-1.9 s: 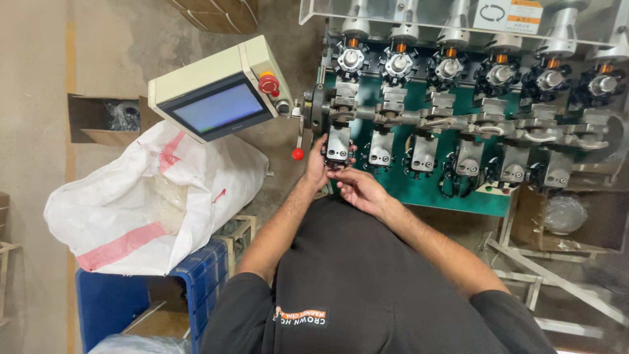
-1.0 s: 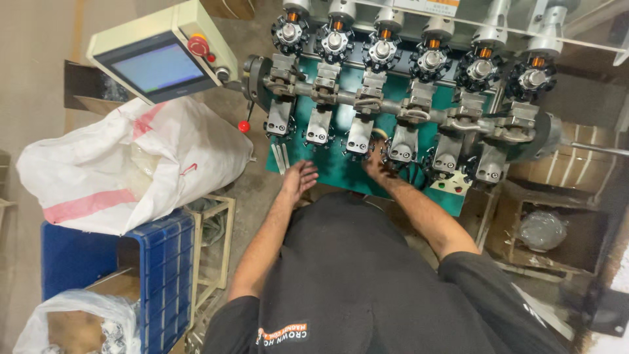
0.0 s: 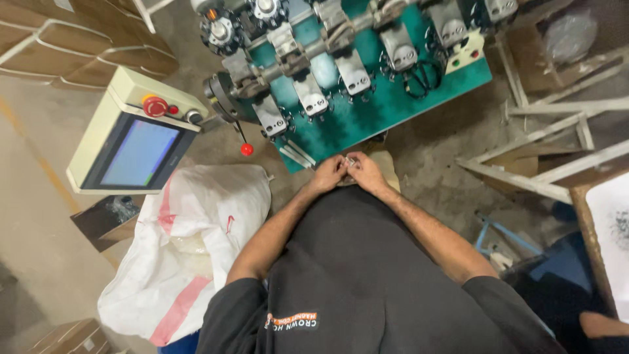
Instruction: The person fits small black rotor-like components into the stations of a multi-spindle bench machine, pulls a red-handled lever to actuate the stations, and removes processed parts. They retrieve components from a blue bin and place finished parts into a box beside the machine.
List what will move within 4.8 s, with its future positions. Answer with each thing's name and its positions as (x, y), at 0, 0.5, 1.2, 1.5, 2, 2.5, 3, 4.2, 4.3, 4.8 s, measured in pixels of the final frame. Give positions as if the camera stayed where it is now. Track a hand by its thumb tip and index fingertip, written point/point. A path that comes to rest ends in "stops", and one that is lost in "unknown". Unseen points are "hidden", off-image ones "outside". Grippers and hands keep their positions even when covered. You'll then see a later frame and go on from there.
roll of masking tape: (349, 164) (348, 171) (350, 169) (355, 172) (349, 177) (346, 169) (342, 178) (333, 181) (341, 181) (331, 182)
left hand: (351, 161)/(348, 163) (325, 123)/(319, 119) (328, 146)/(324, 133) (340, 187)/(338, 183) (326, 133)/(319, 136) (332, 143)/(319, 137) (316, 136)/(306, 133) (308, 135)/(296, 132) (317, 145)/(305, 141) (303, 142)/(302, 141)
right hand: (345, 165)/(347, 153) (341, 150)/(340, 151) (352, 162)/(343, 158) (355, 167)/(348, 163) (336, 158)/(339, 159) (339, 156)/(337, 159) (329, 157)/(329, 159) (330, 158)/(329, 159) (333, 163)/(327, 163) (319, 165)/(320, 168)

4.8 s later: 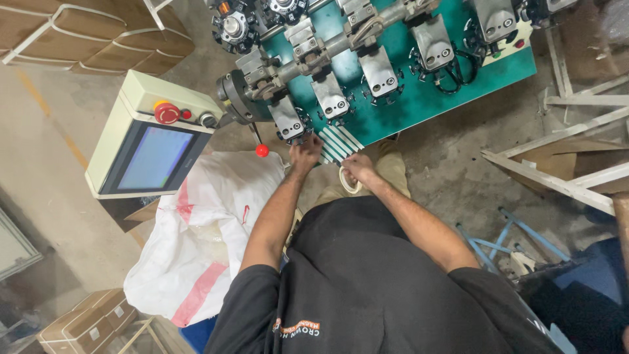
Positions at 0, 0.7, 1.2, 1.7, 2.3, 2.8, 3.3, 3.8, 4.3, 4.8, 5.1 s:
roll of masking tape: (350, 178) (341, 170) (355, 183) (393, 129) (364, 91) stops
short lever with red knob: (261, 150) (261, 150) (261, 150) (261, 150) (261, 150) (240, 141) (242, 147) (242, 144) stops
left hand: (322, 134)/(320, 133) (343, 164)/(335, 165) (317, 135)/(308, 126) (319, 130)/(316, 123) (222, 133)/(237, 122) (222, 111)/(232, 113) stops
right hand: (338, 158)/(338, 161) (338, 165)/(337, 154) (343, 155)/(343, 159) (381, 139)/(376, 116) outside outside outside outside outside stops

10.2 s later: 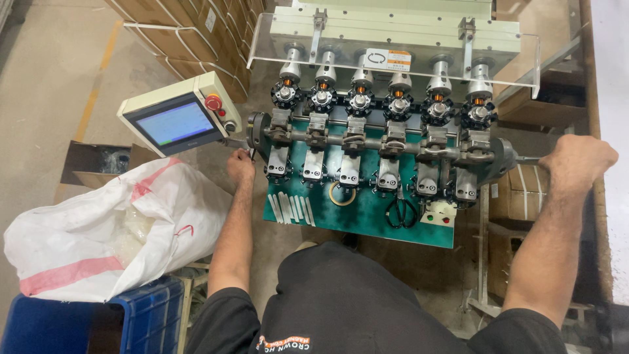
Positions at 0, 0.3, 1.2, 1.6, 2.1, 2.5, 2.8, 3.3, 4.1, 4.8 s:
black-handled scissors: (401, 207) (401, 207) (401, 207) (401, 207) (401, 207) (401, 207) (401, 207) (401, 207) (408, 207) (547, 188)
long lever with red knob: (581, 160) (581, 160) (580, 160) (580, 162) (582, 166) (520, 200) (580, 164) stops
short lever with red knob: (242, 164) (242, 164) (242, 165) (243, 165) (247, 171) (250, 177) (252, 178) (251, 178) (247, 175) (251, 170)
left hand: (240, 146)/(248, 148) (240, 145)/(248, 151) (241, 146)/(248, 151) (241, 147)/(248, 150) (241, 155)/(246, 158) (241, 163)/(249, 166) (240, 167)/(251, 169) (238, 167)/(251, 167) (241, 164)/(257, 165) (390, 230)/(392, 227)
right hand: (542, 165)/(572, 163) (542, 166)/(573, 164) (542, 166)/(572, 164) (539, 168)/(571, 164) (558, 171)/(572, 166) (513, 186)/(523, 196) (485, 165)/(490, 159) (433, 222)/(445, 209) (393, 216)/(405, 216) (531, 211)/(550, 207)

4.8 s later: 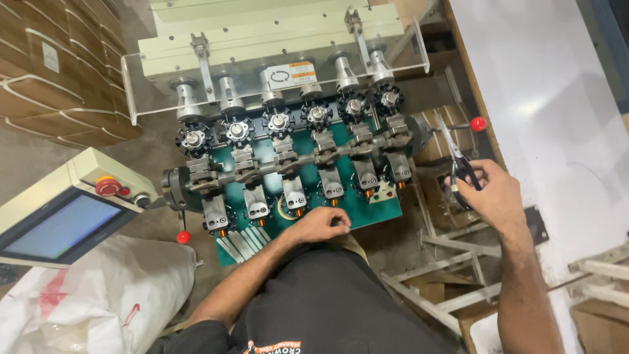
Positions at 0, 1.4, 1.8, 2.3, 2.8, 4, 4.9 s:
black-handled scissors: (459, 164) (421, 118) (422, 120) (392, 126) (395, 132) (348, 138) (374, 150)
left hand: (344, 231)/(345, 226) (367, 122)/(366, 119) (362, 125)/(366, 122) (337, 117)/(332, 120) (322, 108)/(321, 107) (300, 129)/(297, 132) (284, 120)/(283, 120)
right hand: (451, 180)/(462, 170) (420, 136)/(420, 128) (419, 137)/(421, 130) (388, 144)/(390, 135) (391, 145)/(395, 141) (350, 153)/(352, 141) (376, 164)/(375, 156)

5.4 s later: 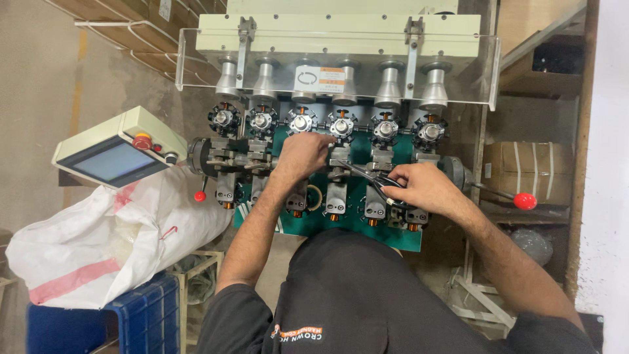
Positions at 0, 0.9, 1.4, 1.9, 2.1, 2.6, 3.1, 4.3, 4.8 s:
black-handled scissors: (378, 182) (344, 170) (305, 157) (293, 158) (284, 158) (312, 168) (281, 157) (337, 239) (376, 227)
left hand: (326, 148)/(333, 141) (293, 135)/(295, 133) (263, 127)/(260, 128) (268, 129)/(266, 130) (270, 128)/(268, 128) (254, 134)/(254, 131) (230, 131)/(223, 128) (219, 130)/(222, 125) (332, 164)/(330, 157)
right hand: (385, 192)/(392, 182) (352, 179)/(362, 172) (310, 169)/(324, 152) (299, 170)/(320, 159) (288, 166)/(308, 161) (319, 178)/(332, 172) (285, 168)/(299, 155) (348, 251)/(349, 243) (371, 224)/(383, 217)

